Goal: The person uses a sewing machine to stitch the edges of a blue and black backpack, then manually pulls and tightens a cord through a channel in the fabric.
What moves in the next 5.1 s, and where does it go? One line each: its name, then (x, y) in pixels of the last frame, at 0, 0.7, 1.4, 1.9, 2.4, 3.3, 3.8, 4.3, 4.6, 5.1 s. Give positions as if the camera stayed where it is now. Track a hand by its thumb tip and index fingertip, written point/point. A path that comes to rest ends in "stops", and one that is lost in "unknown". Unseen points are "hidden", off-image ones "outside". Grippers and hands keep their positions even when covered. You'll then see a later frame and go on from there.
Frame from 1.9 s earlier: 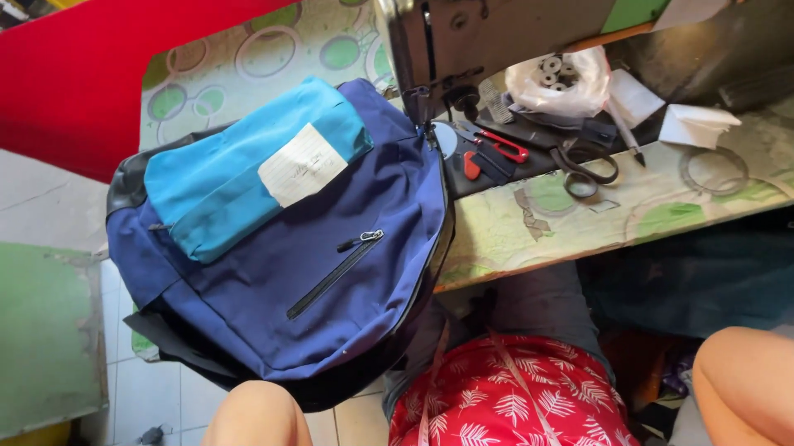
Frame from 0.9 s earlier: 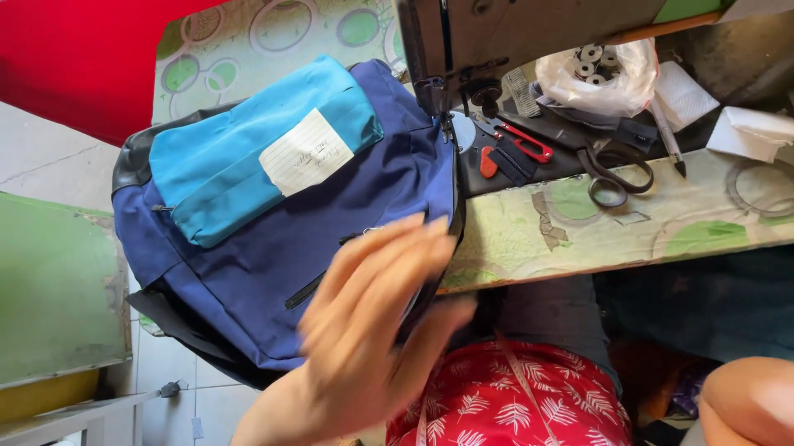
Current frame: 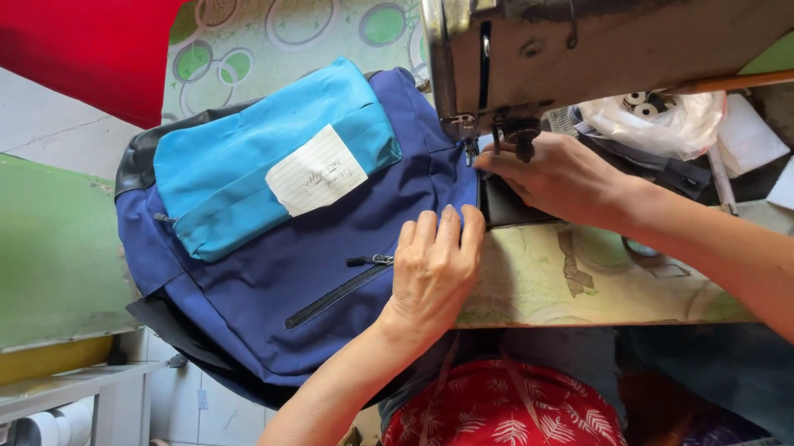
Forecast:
left hand: (461, 223)/(464, 212) (447, 206)/(455, 204) (463, 206)/(452, 187) (467, 190)/(451, 189) (452, 192)/(453, 186) (464, 185)/(464, 188) (459, 180)/(461, 188) (474, 186)/(473, 193) (474, 201)/(474, 189) (483, 227)/(473, 182)
right hand: (504, 166)/(491, 165) (495, 161)/(474, 166) (481, 163)/(472, 177) (471, 180)/(479, 184) (476, 173)/(483, 177) (495, 181)/(491, 183) (506, 209)/(489, 211) (487, 231)/(485, 227) (491, 237)/(488, 234) (531, 189)/(480, 172)

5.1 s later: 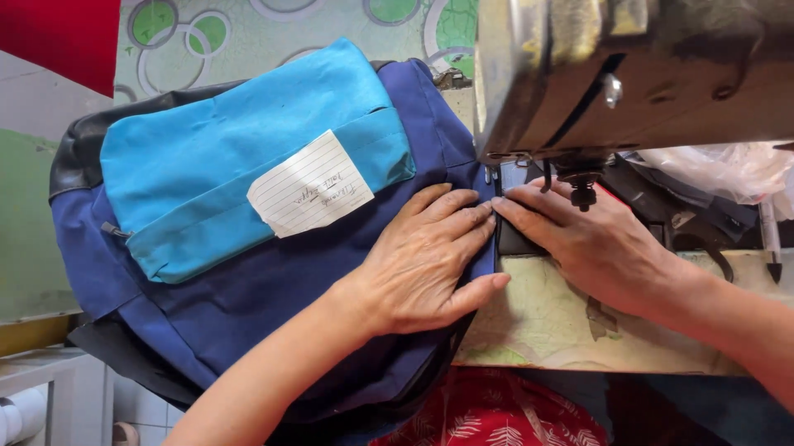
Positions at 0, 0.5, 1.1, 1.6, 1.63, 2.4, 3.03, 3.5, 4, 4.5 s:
left hand: (509, 282)/(495, 217) (483, 262)/(493, 216) (482, 248)/(490, 207) (483, 237)/(487, 198) (483, 236)/(487, 197) (462, 276)/(471, 241) (421, 242)/(448, 228) (465, 259)/(471, 250) (460, 261)/(472, 247) (498, 240)/(472, 213)
right hand: (556, 224)/(499, 201) (537, 227)/(502, 207) (559, 225)/(499, 200) (534, 234)/(498, 191) (535, 233)/(498, 190) (529, 203)/(500, 193) (503, 281)/(484, 258) (513, 221)/(500, 204) (497, 211)/(483, 210) (494, 212)/(492, 215)

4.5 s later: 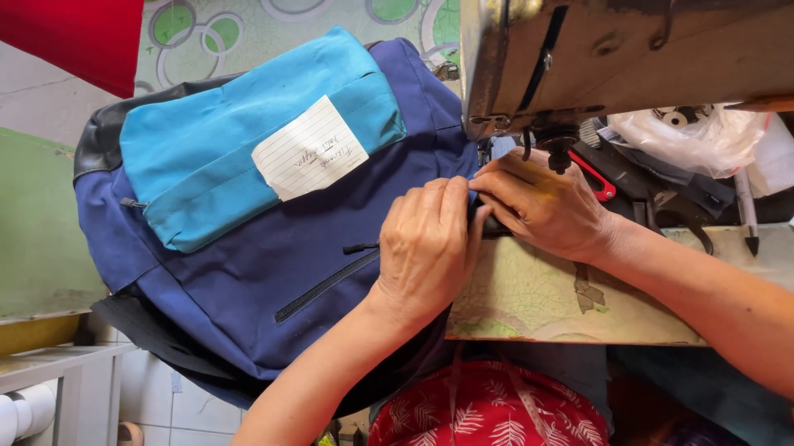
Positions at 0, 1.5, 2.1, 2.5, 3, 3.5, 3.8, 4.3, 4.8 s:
left hand: (481, 207)/(459, 185) (470, 195)/(473, 195) (476, 204)/(476, 217) (471, 216)/(483, 200) (465, 244)/(479, 200) (464, 243)/(475, 197) (468, 233)/(473, 210) (468, 228)/(477, 195) (467, 217)/(479, 188)
right hand: (480, 188)/(479, 191) (501, 234)/(483, 216) (498, 253)/(487, 235) (501, 239)/(492, 230) (552, 201)/(495, 177) (542, 195)/(492, 178) (549, 197)/(493, 178) (522, 200)/(490, 181) (523, 193)/(491, 172)

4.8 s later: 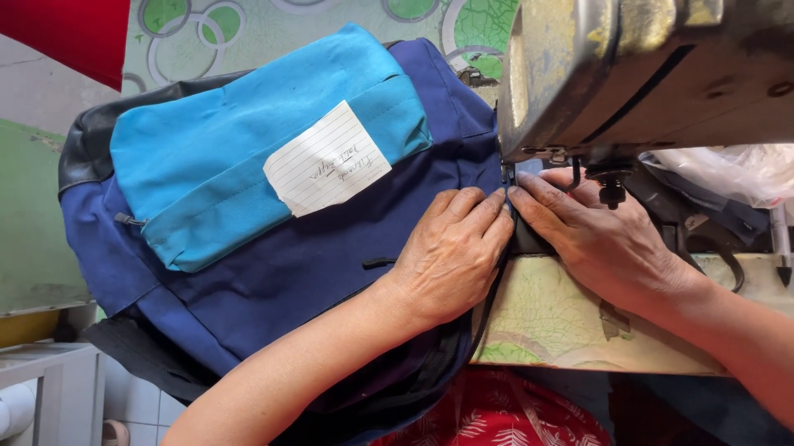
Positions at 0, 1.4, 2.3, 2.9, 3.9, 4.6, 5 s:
blue and black backpack: (285, 233) (308, 226) (303, 240) (302, 234) (302, 225) (291, 224) (283, 215)
left hand: (495, 240)/(509, 209) (515, 219)/(500, 244) (509, 224)/(494, 231) (502, 222)/(497, 229) (494, 224)/(489, 243) (502, 262)/(500, 233) (501, 258)/(496, 230)
right hand: (551, 213)/(518, 190) (545, 252)/(522, 227) (510, 222)/(510, 223) (528, 253)/(515, 250) (529, 275)/(513, 259) (546, 232)/(516, 207) (539, 239)/(515, 212)

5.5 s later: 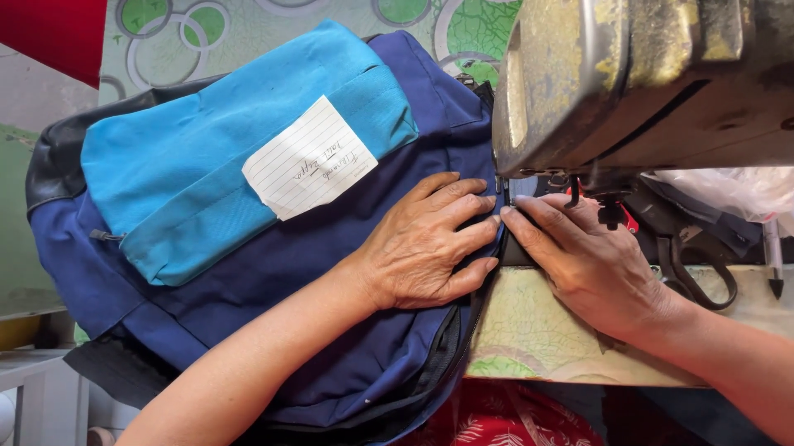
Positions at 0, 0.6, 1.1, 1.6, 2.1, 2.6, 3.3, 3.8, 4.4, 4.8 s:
blue and black backpack: (267, 233) (275, 237) (289, 296) (311, 269) (301, 298) (311, 269) (309, 283) (307, 307) (294, 340) (304, 349)
left hand: (497, 259)/(489, 231) (502, 253)/(493, 220) outside/(291, 428) (212, 433)/(197, 420) (90, 428)/(74, 419) (144, 323)/(135, 294) (117, 387)/(83, 401) (118, 384)/(89, 400) outside outside
right hand: (545, 235)/(508, 211) (550, 229)/(511, 198) (552, 233)/(517, 209) (541, 290)/(504, 286) (455, 416)/(434, 405) (469, 421)/(454, 410) (470, 405)/(486, 359) (370, 445)/(366, 445) outside outside

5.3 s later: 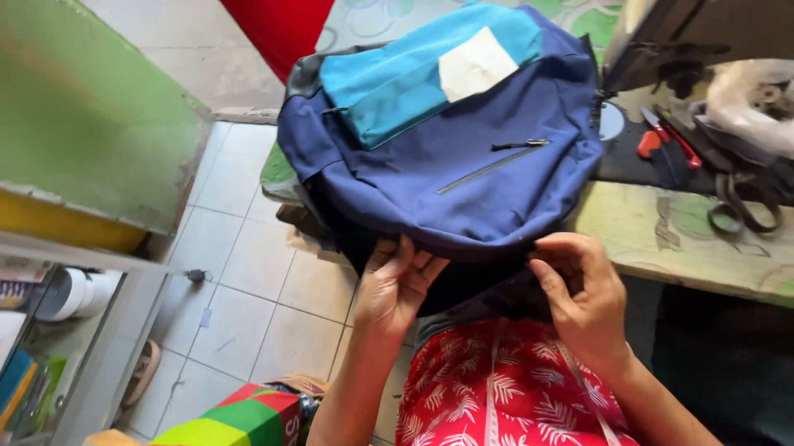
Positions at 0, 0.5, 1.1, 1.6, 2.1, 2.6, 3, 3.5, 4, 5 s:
blue and black backpack: (447, 149) (449, 138) (442, 149) (444, 154) (441, 162) (438, 171) (441, 173) (432, 172) (439, 173) (448, 167)
left hand: (408, 239)/(403, 230) (401, 237)/(397, 233) (406, 255)/(393, 253) (369, 269)/(385, 260) (307, 179)/(274, 169) (294, 204)/(308, 177) (308, 196)/(306, 190) (306, 213)/(296, 202) (332, 198)/(310, 197) (371, 197)/(363, 188)
right hand: (537, 263)/(544, 243) (549, 226)/(545, 220) (552, 227)/(547, 207) (547, 220)/(543, 188) (583, 200)/(579, 172) (514, 232)/(519, 173) (557, 164)/(557, 139) (525, 211)/(503, 208) (528, 285)/(516, 280) (457, 249)/(438, 238)

